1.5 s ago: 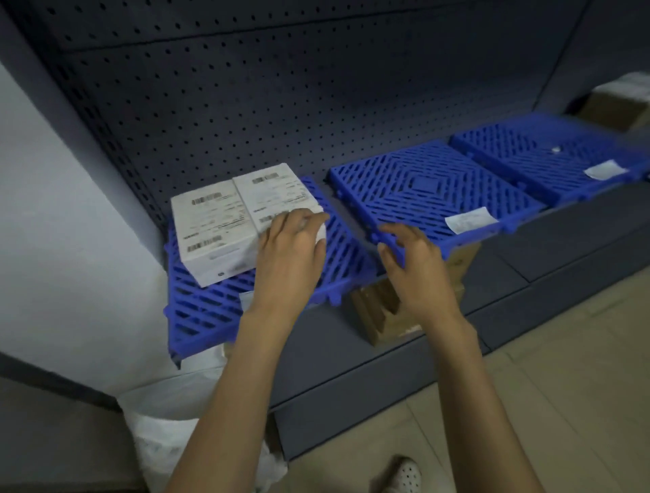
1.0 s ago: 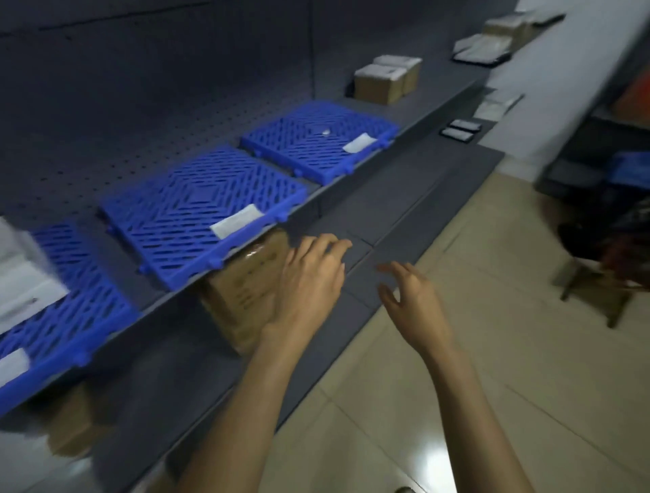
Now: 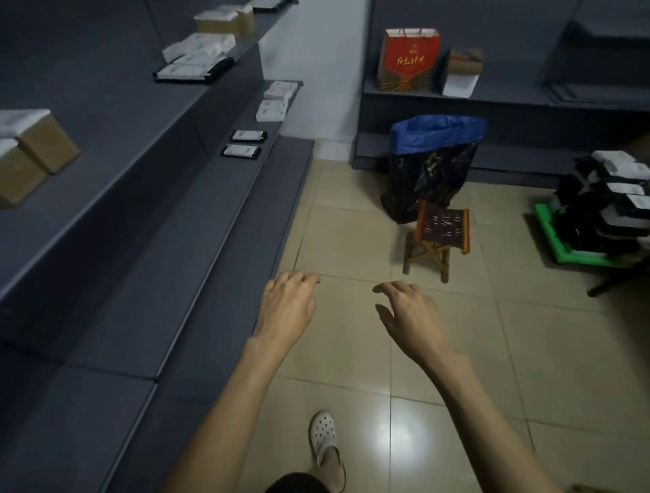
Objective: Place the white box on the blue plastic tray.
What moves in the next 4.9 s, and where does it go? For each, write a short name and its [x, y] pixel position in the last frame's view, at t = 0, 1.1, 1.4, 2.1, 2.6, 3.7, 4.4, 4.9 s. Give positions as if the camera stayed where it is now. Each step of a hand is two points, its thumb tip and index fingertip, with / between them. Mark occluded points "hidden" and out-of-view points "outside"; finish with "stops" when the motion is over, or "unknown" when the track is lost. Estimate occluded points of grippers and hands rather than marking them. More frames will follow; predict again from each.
white box with barcode label: [270, 115] [270, 115] [270, 115] [270, 115] [270, 115] [268, 123] [282, 114] [315, 99]
white box with barcode label: [273, 106] [273, 106] [273, 106] [273, 106] [273, 106] [273, 108] [284, 100] [303, 75]
left hand: [306, 296]/[315, 279] [352, 108]/[354, 103] [330, 89]/[332, 86] [306, 77]/[304, 76] [291, 87]/[285, 87] [283, 118]/[267, 126] [296, 108]/[287, 115] [322, 91]/[326, 95]
right hand: [377, 302]/[374, 285] [384, 109]/[381, 107] [360, 87]/[357, 86] [331, 64]/[327, 66] [314, 69]/[309, 72] [286, 113]/[274, 100] [300, 98]/[283, 96] [324, 72]/[295, 70]

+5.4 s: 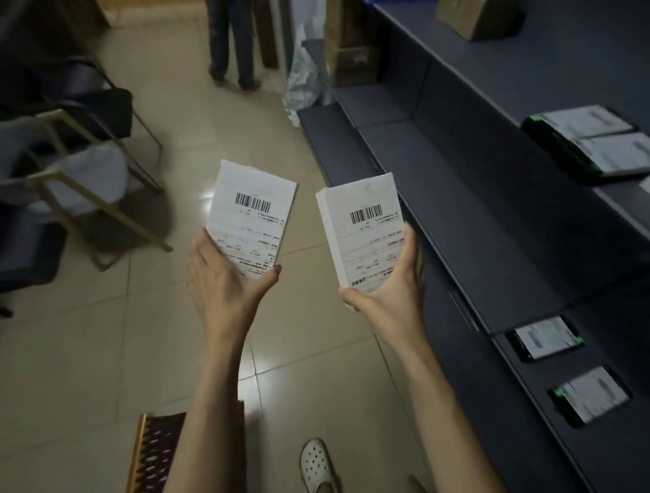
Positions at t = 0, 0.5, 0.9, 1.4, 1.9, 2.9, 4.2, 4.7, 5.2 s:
white box with barcode label: [250, 219] [211, 122] [188, 50] [165, 5] outside outside outside outside outside
white box with barcode label: [362, 234] [292, 107] [251, 20] outside outside outside outside stops
left hand: [280, 267]/[212, 228] [230, 149]/[171, 110] [207, 58]/[160, 34] [173, 4]/outside outside outside outside stops
right hand: [341, 292]/[406, 223] [276, 143]/[317, 89] [239, 46]/outside outside outside outside outside stops

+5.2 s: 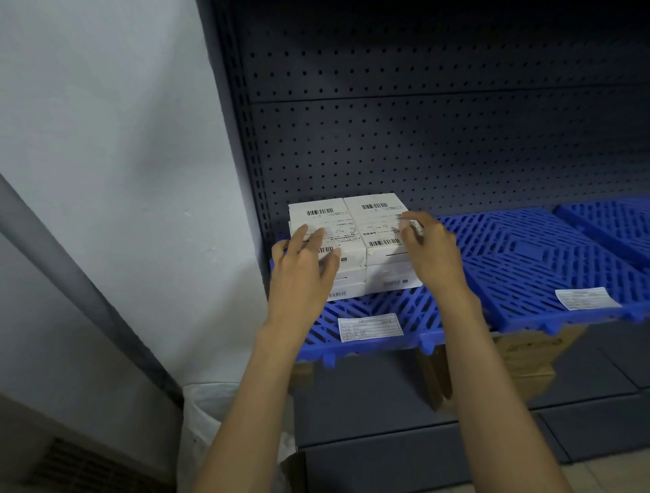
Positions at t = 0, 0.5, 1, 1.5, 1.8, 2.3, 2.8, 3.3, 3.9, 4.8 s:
white box with barcode label: [326, 232] [302, 219] stops
left hand: [335, 249]/[319, 228] [406, 245]/[402, 218] outside outside outside outside outside outside outside outside
right hand: [405, 222]/[402, 219] [468, 247]/[468, 236] outside outside outside outside outside outside outside outside

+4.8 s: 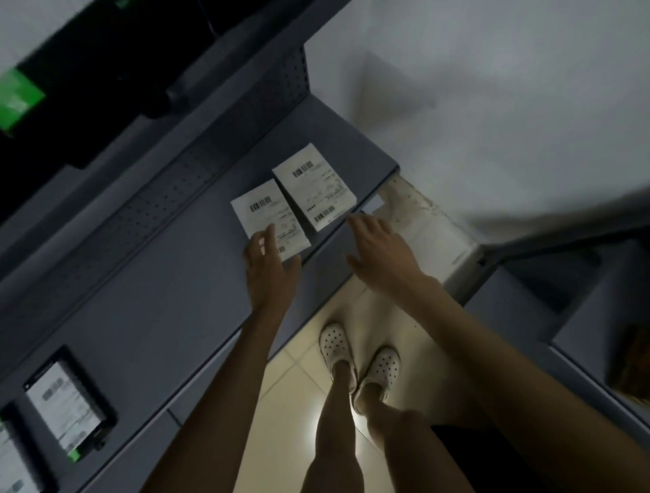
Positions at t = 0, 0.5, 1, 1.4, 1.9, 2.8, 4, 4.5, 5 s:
white box with barcode label: [269, 219] [266, 218] [246, 242] [231, 323] outside hidden hidden hidden hidden
white box with barcode label: [315, 186] [308, 181] [312, 201] [317, 256] outside hidden hidden hidden hidden
left hand: [297, 255]/[269, 225] [305, 232]/[232, 223] [283, 260]/[215, 258] [290, 344]/[193, 349] outside unknown
right hand: [347, 254]/[350, 209] [301, 220]/[348, 169] [316, 245]/[342, 196] [333, 321]/[359, 234] outside unknown

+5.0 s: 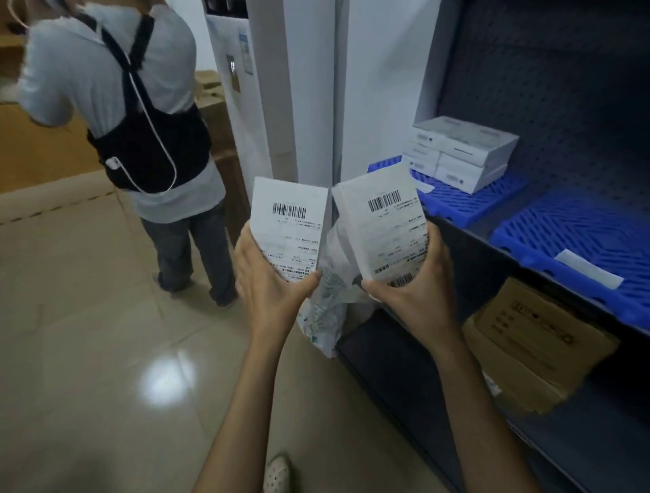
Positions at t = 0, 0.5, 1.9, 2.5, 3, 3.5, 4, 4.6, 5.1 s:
white box with barcode label: [288, 228] [368, 135] [446, 121] [447, 121] [447, 121] [444, 121] [444, 121] hidden hidden
white box with barcode label: [383, 226] [442, 151] [482, 129] [480, 129] [481, 129] [485, 131] [485, 131] hidden hidden
left hand: [322, 269]/[253, 221] [379, 168]/[342, 125] [448, 110]/[445, 103] [446, 111]/[449, 107] [444, 111]/[448, 107] [446, 115]/[458, 108] [530, 202]/[554, 200] unknown
right hand: [365, 285]/[424, 217] [401, 180]/[475, 151] [475, 118]/[505, 123] [472, 121]/[501, 121] [475, 123]/[503, 122] [492, 133]/[511, 128] [555, 249]/[570, 247] unknown

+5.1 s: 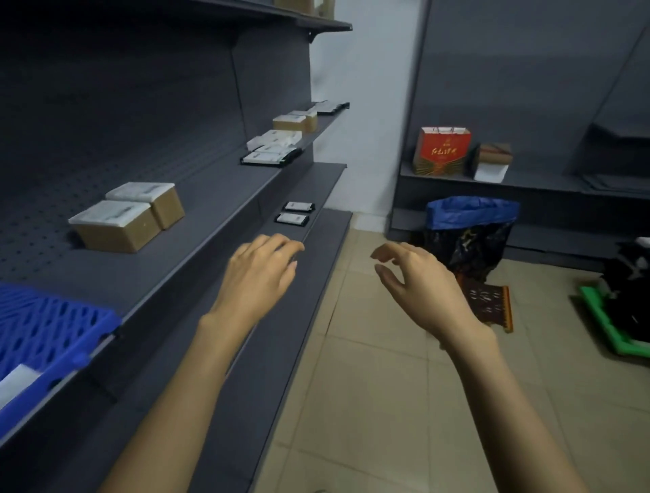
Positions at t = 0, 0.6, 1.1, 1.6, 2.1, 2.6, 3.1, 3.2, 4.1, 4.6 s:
white box with barcode label: [268, 142] [268, 142] [268, 142] [268, 142] [268, 142] [273, 143] [279, 140] [278, 135] [308, 142] [412, 222]
white box with barcode label: [281, 136] [281, 136] [281, 136] [281, 136] [281, 136] [286, 132] [287, 132] [286, 128] [286, 123] [348, 195]
left hand: [289, 263]/[296, 248] [336, 182]/[340, 175] [324, 143]/[324, 138] [283, 141]/[281, 136] [279, 135]/[265, 138] [284, 135]/[263, 137] [290, 136]/[269, 134] [289, 134]/[270, 129] [313, 147]/[321, 137] [394, 218]/[445, 213]
right hand: [378, 265]/[374, 256] [390, 189]/[391, 185] [365, 143]/[362, 140] [315, 129]/[312, 130] [284, 136]/[279, 133] [293, 135]/[280, 127] [296, 137]/[284, 123] [296, 136]/[283, 118] [308, 142]/[278, 109] [372, 210]/[326, 173]

